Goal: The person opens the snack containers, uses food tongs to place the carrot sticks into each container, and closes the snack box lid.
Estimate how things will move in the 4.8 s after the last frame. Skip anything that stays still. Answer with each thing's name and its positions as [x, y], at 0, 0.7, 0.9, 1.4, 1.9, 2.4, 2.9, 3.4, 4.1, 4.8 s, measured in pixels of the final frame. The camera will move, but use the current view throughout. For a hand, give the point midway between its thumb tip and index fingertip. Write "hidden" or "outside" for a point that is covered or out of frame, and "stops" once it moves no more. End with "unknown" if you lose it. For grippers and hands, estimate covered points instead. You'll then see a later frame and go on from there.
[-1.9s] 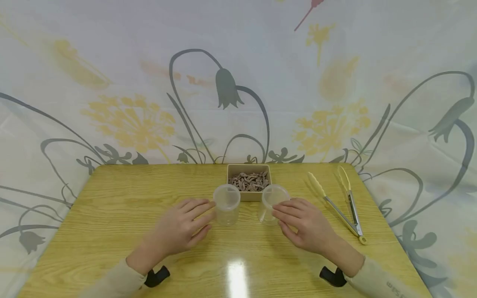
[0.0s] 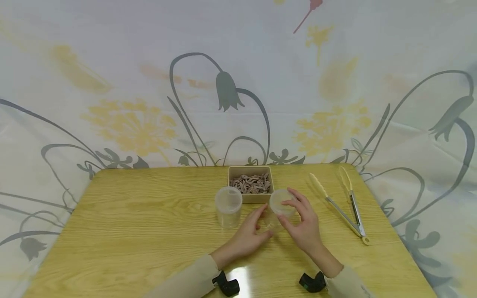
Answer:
clear plastic jar: [277, 214] [271, 221] [269, 226] [262, 234] [262, 237] [259, 239] [260, 238] [261, 238] [258, 238] [257, 236]
round clear plastic lid: [283, 202] [287, 206] [288, 211] [283, 222] [283, 225] [276, 229] [276, 228] [276, 228] [273, 226] [271, 224]
left hand: [272, 216] [269, 223] [267, 227] [259, 238] [260, 238] [268, 240] [265, 239] stops
right hand: [281, 208] [289, 211] [290, 212] [287, 214] [281, 216] [274, 226] [276, 221] [272, 224] [272, 219] [269, 217]

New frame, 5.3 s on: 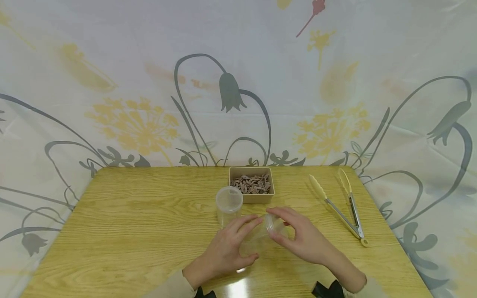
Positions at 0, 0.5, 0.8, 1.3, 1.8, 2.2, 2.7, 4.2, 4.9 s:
clear plastic jar: [258, 235] [260, 238] [260, 239] [259, 239] [260, 236] [264, 232] [270, 222] [273, 212] [275, 212]
round clear plastic lid: [274, 225] [277, 231] [277, 231] [275, 228] [284, 224] [293, 224] [296, 224] [295, 220] [295, 219]
left hand: [263, 236] [263, 238] [263, 237] [261, 238] [261, 236] [264, 231] [272, 219] [273, 210] [272, 206]
right hand: [269, 221] [274, 231] [275, 231] [273, 225] [283, 217] [294, 220] [300, 225] [296, 216] [300, 209]

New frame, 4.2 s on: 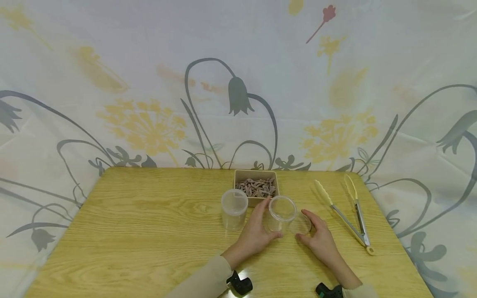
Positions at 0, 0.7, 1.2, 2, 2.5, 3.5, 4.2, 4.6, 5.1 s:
clear plastic jar: [234, 214] [234, 214] [234, 214] [234, 213] [233, 214] [223, 218] [226, 226] stops
round clear plastic lid: [234, 201] [234, 201] [234, 201] [234, 201] [235, 201] [236, 211] [239, 216] [242, 219] [243, 220]
left hand: [277, 214] [277, 210] [254, 224] [226, 208] [231, 207] [231, 217] [233, 224] [233, 225] [236, 227]
right hand: [300, 221] [305, 214] [300, 201] [260, 199] [241, 199] [238, 210] [237, 211] [237, 217] [239, 217]

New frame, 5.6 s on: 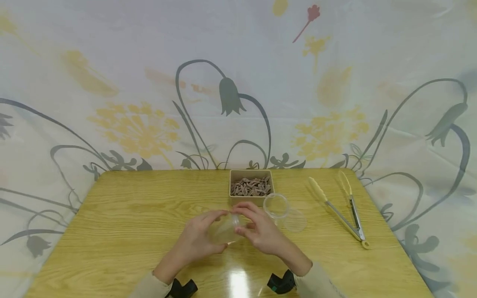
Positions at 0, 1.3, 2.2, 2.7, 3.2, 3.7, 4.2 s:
clear plastic jar: [222, 230] [222, 226] [220, 226] [221, 227] [215, 227] [209, 214] [204, 211]
left hand: [230, 228] [228, 225] [227, 224] [228, 227] [223, 226] [211, 213] [206, 208]
right hand: [233, 220] [235, 210] [234, 218] [236, 213] [240, 223] [236, 222] [234, 220]

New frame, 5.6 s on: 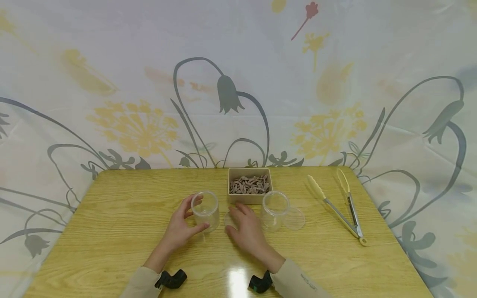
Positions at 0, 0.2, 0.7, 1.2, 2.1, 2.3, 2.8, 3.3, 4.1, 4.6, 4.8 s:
yellow-tipped metal food tongs: [341, 205] [341, 205] [341, 205] [341, 205] [340, 205] [339, 205] [339, 204] [340, 204] [322, 181] [303, 176] [296, 175]
right hand: [231, 215] [232, 212] [247, 193] [304, 174] [346, 199] [342, 202] [341, 203] [343, 204] [330, 188] [313, 181] [305, 178]

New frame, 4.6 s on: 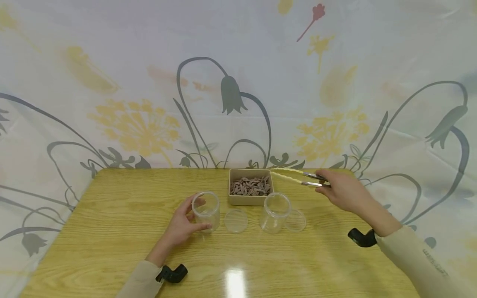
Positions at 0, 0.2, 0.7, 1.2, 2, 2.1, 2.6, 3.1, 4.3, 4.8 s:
yellow-tipped metal food tongs: [306, 178] [298, 177] [287, 174] [281, 174] [283, 175] [284, 175] [289, 176] [289, 176] [256, 184] [249, 195]
right hand: [315, 183] [307, 181] [292, 174] [285, 174] [289, 177] [290, 177] [294, 177] [296, 178] [266, 185] [257, 193]

